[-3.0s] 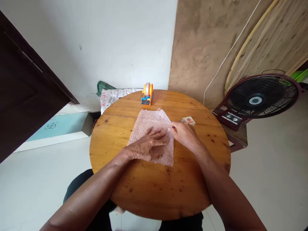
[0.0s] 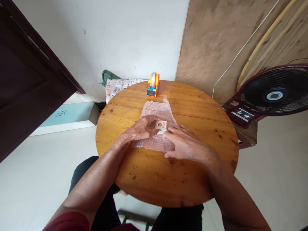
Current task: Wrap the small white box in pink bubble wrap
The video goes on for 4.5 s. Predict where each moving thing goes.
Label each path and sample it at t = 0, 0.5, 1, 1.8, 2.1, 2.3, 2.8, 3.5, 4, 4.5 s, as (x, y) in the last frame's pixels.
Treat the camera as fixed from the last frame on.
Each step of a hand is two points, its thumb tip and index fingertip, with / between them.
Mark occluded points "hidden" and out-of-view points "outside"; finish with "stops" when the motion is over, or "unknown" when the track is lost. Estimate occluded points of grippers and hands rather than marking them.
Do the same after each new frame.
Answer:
pink bubble wrap sheet: (157, 126) (157, 120) (156, 123) (158, 121) (159, 122) (159, 124) (159, 124) stops
left hand: (157, 131)/(162, 122) (158, 131)/(163, 122) (159, 132)/(165, 125) (158, 131)/(159, 131) (159, 129)/(155, 130) (160, 128)/(154, 129) (158, 129)/(156, 127) (158, 127)/(164, 125) (164, 129)/(165, 126) (163, 130)/(164, 127)
right hand: (167, 153)/(166, 143) (170, 137)/(172, 145) (173, 132)/(169, 139) (172, 128)/(170, 134) unknown

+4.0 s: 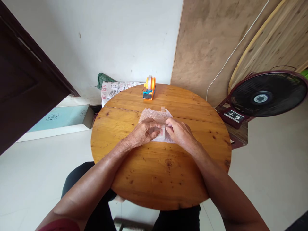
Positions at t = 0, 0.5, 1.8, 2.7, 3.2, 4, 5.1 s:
pink bubble wrap sheet: (157, 126) (157, 125) (157, 126) (164, 127) (166, 126) (163, 128) (164, 125)
left hand: (160, 132)/(161, 128) (160, 132)/(161, 129) (155, 133)/(146, 132) (160, 135)/(161, 134) (159, 136)/(162, 133) (158, 137)/(162, 135) (158, 138)/(162, 137)
right hand: (168, 128)/(166, 127) (163, 133)/(163, 134) (161, 136)/(162, 133) (165, 138)/(162, 126) (174, 126)/(173, 121) (170, 134)/(172, 128) (166, 131)/(170, 126)

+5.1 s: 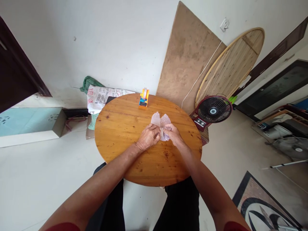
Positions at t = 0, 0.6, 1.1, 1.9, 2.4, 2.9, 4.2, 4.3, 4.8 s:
right hand: (163, 130)/(164, 127) (161, 127)/(164, 119) (163, 128)/(165, 118) (161, 131)/(156, 121) (169, 129)/(166, 124) (165, 128)/(162, 127) (163, 128)/(158, 126) (163, 128)/(158, 127) (162, 129)/(159, 129)

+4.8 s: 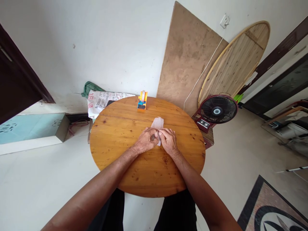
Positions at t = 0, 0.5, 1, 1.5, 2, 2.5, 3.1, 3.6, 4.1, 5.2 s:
small white box: hidden hidden hidden hidden hidden hidden (156, 136) (156, 133) (157, 132) (157, 129)
left hand: (156, 139)/(156, 139) (157, 139)/(156, 139) (156, 139)/(156, 139) (157, 139)/(156, 138) (155, 132)/(156, 130) (155, 131)/(158, 133) (155, 129)/(157, 132) (154, 137)/(159, 131) (156, 133)/(158, 130) (154, 126)/(154, 127)
right hand: (160, 133)/(157, 132) (160, 137)/(156, 133) (155, 147)/(155, 135) (156, 143)/(155, 135) (157, 143)/(155, 137) (157, 142)/(155, 137) (159, 138)/(157, 135) (159, 134)/(157, 134) (156, 137)/(155, 133) (158, 127)/(158, 127)

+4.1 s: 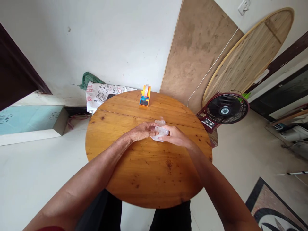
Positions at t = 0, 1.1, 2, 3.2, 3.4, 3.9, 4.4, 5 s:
small white box: (160, 133) (160, 129) (158, 138) (159, 138) (159, 138) (159, 139) (159, 136) (159, 136)
pink bubble wrap sheet: (160, 132) (159, 129) (156, 138) (159, 138) (158, 138) (159, 139) (159, 137) (159, 137)
left hand: (161, 135)/(162, 130) (158, 125)/(157, 126) (159, 133)/(156, 133) (162, 135)/(159, 129) (162, 134)/(160, 125) (163, 133)/(161, 127) (160, 128)/(158, 124) (154, 123)/(151, 122)
right hand: (159, 138)/(158, 134) (162, 127)/(161, 126) (164, 128)/(163, 122) (164, 129)/(159, 128) (165, 132)/(159, 132) (167, 135)/(157, 134) (175, 122)/(172, 121) (168, 126)/(166, 125)

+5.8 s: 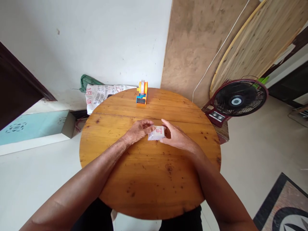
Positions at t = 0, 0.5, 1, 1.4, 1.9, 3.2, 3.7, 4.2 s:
right hand: (163, 140)/(162, 119) (162, 138)/(162, 133) (161, 138)/(163, 135) (161, 139)/(163, 135) (160, 137)/(159, 127) (158, 139)/(160, 132) (158, 139)/(159, 132) (158, 139)/(157, 129)

